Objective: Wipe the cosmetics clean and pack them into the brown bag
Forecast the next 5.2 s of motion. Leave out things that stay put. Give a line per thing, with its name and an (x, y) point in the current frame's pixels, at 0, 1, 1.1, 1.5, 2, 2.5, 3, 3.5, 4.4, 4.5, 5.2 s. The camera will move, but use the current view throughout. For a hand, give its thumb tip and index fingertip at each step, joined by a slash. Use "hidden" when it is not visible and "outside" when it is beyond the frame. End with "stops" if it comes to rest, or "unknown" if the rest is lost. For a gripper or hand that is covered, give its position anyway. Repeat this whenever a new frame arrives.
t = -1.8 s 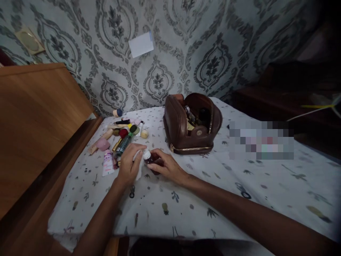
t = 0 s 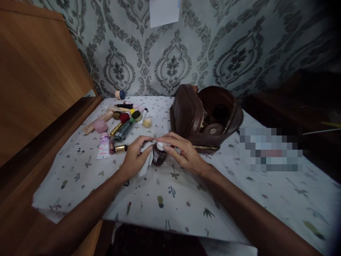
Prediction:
dark red bottle with white cap: (159, 154) (162, 152) (163, 151) (161, 150) (162, 152) (163, 145) (162, 146) (160, 147) (166, 147) (165, 148) (163, 150)
white wipe: (147, 160) (151, 159) (152, 155) (144, 155) (150, 164) (150, 157) (149, 160) (144, 159) (163, 159) (157, 160) (153, 164)
left hand: (152, 146)/(155, 141) (156, 153)/(162, 149) (154, 156)/(161, 156) (145, 156)/(150, 158) (157, 152)/(162, 150) (154, 153)/(160, 152) (153, 149)/(159, 141) (147, 147)/(151, 142) (159, 149)/(164, 145) (155, 150)/(160, 148) (149, 158)/(155, 159)
right hand: (164, 146)/(153, 140) (166, 143)/(161, 139) (166, 142)/(162, 139) (165, 143)/(163, 139) (162, 146)/(162, 143) (168, 138)/(164, 137) (166, 141)/(162, 135) (165, 141)/(167, 140) stops

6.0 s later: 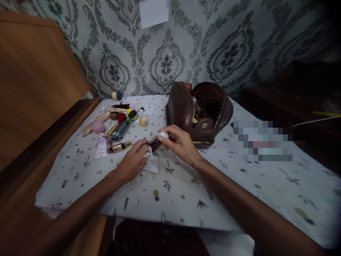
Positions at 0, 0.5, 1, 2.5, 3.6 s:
white wipe: (151, 162) (158, 151) (158, 150) hidden (144, 138)
left hand: (146, 154)/(150, 153) (158, 148)/(155, 132) (157, 144)/(156, 136) unknown
right hand: (158, 137)/(157, 135) (158, 136)/(162, 137) (158, 140)/(155, 135) (162, 131)/(163, 133) (165, 128)/(166, 129)

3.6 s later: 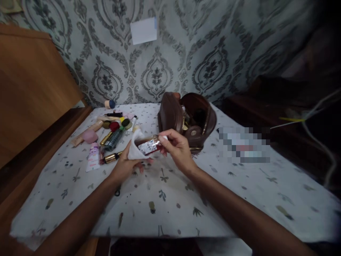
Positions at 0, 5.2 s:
dark red bottle with white cap: (151, 146) (201, 123)
right hand: (156, 138)/(158, 139) (203, 128)/(199, 132)

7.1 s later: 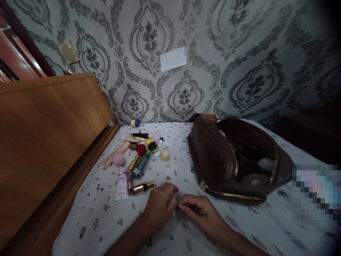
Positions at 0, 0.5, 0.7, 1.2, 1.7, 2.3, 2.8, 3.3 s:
pink and white cosmetic tube: (122, 185) (122, 185) (122, 185) (122, 185) (122, 185) (122, 185) (120, 192) (120, 197)
left hand: (174, 193)/(179, 195) (176, 201)/(177, 202) (175, 200)/(175, 206) (176, 201)/(175, 207) (113, 155)/(111, 164) (120, 169)/(123, 168) (124, 174)/(122, 167) (122, 177)/(119, 170)
right hand: (177, 204)/(179, 214) (179, 198)/(183, 212) (180, 200)/(184, 212) (181, 202)/(183, 212) (172, 192)/(170, 195) (174, 199)/(170, 206) unknown

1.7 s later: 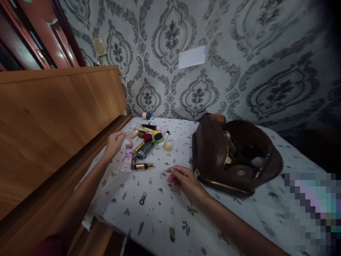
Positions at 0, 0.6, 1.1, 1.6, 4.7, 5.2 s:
pink and white cosmetic tube: (127, 161) (127, 161) (126, 166) (126, 169) (179, 182) (177, 180)
left hand: (126, 134)/(123, 141) (129, 148)/(131, 149) (131, 153)/(131, 149) (130, 155)/(128, 150) unknown

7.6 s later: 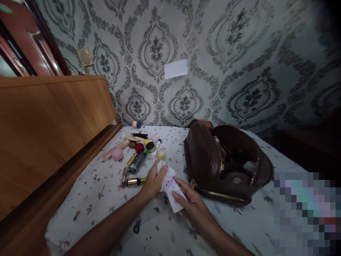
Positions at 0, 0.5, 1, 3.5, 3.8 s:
pink and white cosmetic tube: (173, 193) (171, 192) (172, 192) (165, 170) (173, 171)
left hand: (168, 164)/(167, 167) (171, 170)/(168, 169) unknown
right hand: (170, 190)/(167, 178) (170, 195)/(167, 176) (172, 193)/(169, 175) (177, 187)/(168, 189) (181, 185)/(177, 179)

